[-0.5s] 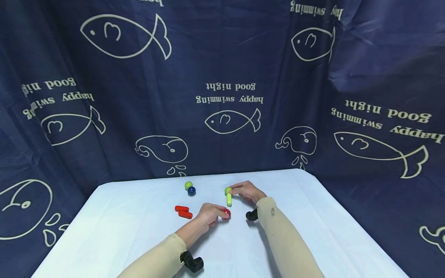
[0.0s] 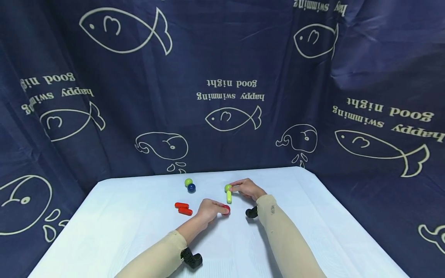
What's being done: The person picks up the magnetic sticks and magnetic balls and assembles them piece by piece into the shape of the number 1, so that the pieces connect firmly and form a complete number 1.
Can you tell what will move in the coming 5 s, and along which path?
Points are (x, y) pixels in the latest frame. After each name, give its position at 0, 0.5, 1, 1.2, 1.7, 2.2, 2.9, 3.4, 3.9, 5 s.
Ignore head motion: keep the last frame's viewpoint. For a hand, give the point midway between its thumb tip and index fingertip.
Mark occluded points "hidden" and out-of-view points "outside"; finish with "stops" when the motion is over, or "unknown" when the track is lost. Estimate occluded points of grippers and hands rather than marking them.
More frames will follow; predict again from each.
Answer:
right hand: (230, 189) (230, 188) (230, 188) (230, 188) (230, 189) (230, 189) (228, 189) (229, 196) stops

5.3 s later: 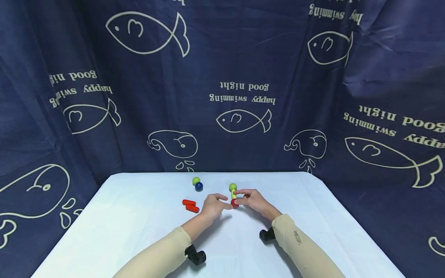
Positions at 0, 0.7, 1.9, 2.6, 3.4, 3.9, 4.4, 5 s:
left hand: (230, 205) (224, 208) (198, 209) (191, 209) (192, 209) (192, 210) (193, 212) (195, 216)

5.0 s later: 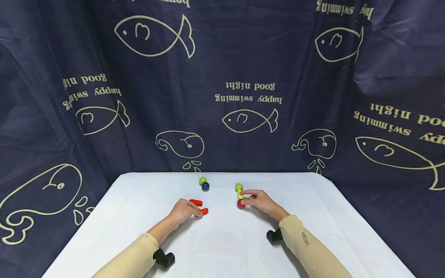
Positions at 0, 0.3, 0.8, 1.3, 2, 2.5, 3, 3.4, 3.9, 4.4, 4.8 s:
red magnetic stick: (202, 212) (203, 212) (209, 211) (216, 210) (228, 212) (234, 213) (238, 213) (239, 212) stops
left hand: (201, 216) (201, 215) (208, 215) (216, 214) (227, 215) (234, 216) (237, 215) (239, 215) (241, 216) stops

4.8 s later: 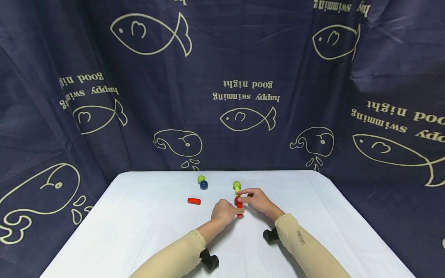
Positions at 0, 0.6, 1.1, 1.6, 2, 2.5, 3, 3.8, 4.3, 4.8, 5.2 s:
left hand: (240, 216) (239, 215) (239, 214) (238, 213) (228, 205) (220, 193) (212, 183) (204, 180) stops

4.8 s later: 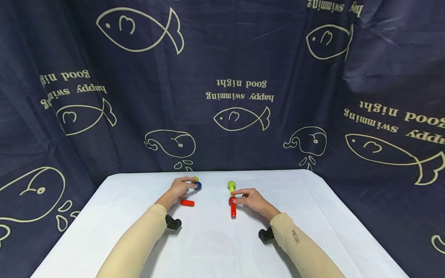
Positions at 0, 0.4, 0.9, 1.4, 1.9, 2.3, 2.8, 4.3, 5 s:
dark blue magnetic ball: (197, 186) (198, 186) (198, 186) (198, 187) (199, 187) (199, 188) (199, 188) (201, 185) (209, 193)
left hand: (196, 184) (197, 184) (198, 186) (198, 187) (198, 187) (198, 187) (198, 188) (200, 184) (209, 193)

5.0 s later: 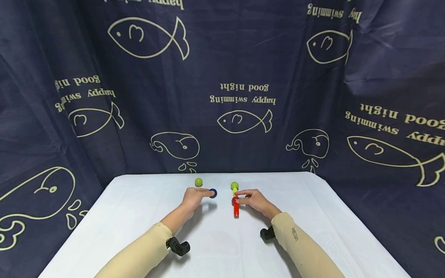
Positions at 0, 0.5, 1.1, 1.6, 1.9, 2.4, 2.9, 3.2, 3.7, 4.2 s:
dark blue magnetic ball: (213, 193) (222, 203) (230, 214) (233, 218) stops
left hand: (213, 193) (222, 204) (230, 215) (234, 220) stops

